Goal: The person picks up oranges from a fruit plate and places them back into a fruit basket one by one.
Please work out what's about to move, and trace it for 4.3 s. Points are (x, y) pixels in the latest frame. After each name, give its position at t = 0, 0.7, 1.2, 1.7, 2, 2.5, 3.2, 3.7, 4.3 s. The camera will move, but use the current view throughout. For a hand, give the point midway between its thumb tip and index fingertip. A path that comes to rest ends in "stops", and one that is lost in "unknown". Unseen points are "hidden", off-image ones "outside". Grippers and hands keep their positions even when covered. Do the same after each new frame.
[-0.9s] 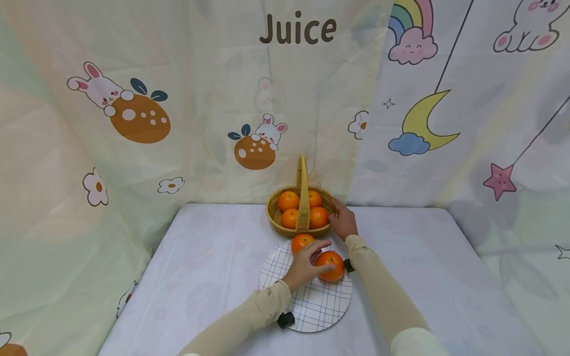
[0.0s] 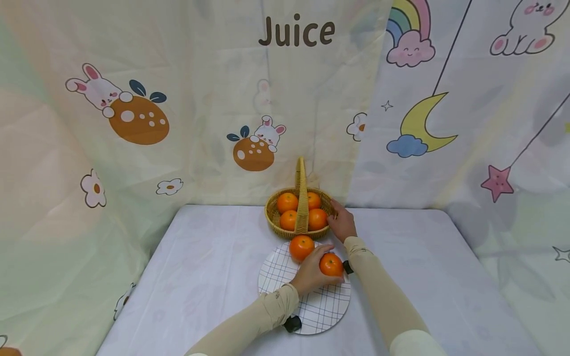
orange: (330, 266) (331, 267) (330, 268) (324, 270) (318, 274) (300, 271) (276, 269) (275, 263) (274, 217)
left hand: (341, 263) (341, 268) (339, 270) (333, 272) (327, 276) (309, 272) (286, 269) (284, 261) (280, 214)

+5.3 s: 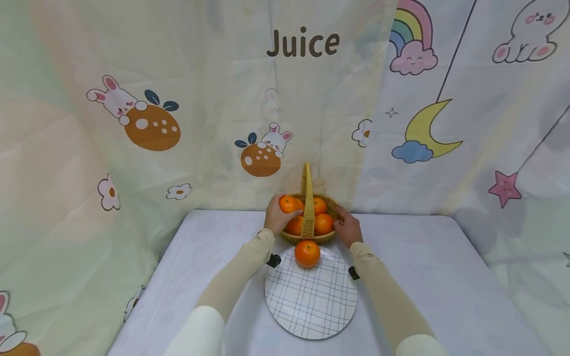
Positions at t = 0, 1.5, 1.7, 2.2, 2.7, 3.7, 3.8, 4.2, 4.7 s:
orange: (289, 205) (309, 205) stops
left hand: (295, 203) (313, 204) (313, 204) (311, 203) (304, 204) (293, 219) (294, 224) (292, 243) (297, 254)

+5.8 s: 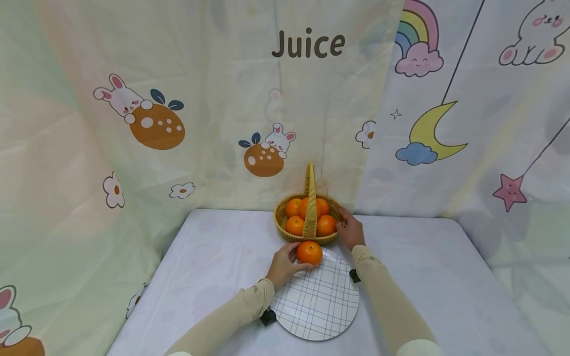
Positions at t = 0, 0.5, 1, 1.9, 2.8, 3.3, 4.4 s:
orange: (309, 254) (309, 254) (304, 253) (290, 238) (286, 215) (283, 209) (283, 209)
left hand: (308, 256) (308, 256) (303, 255) (287, 240) (285, 217) (282, 211) (284, 209)

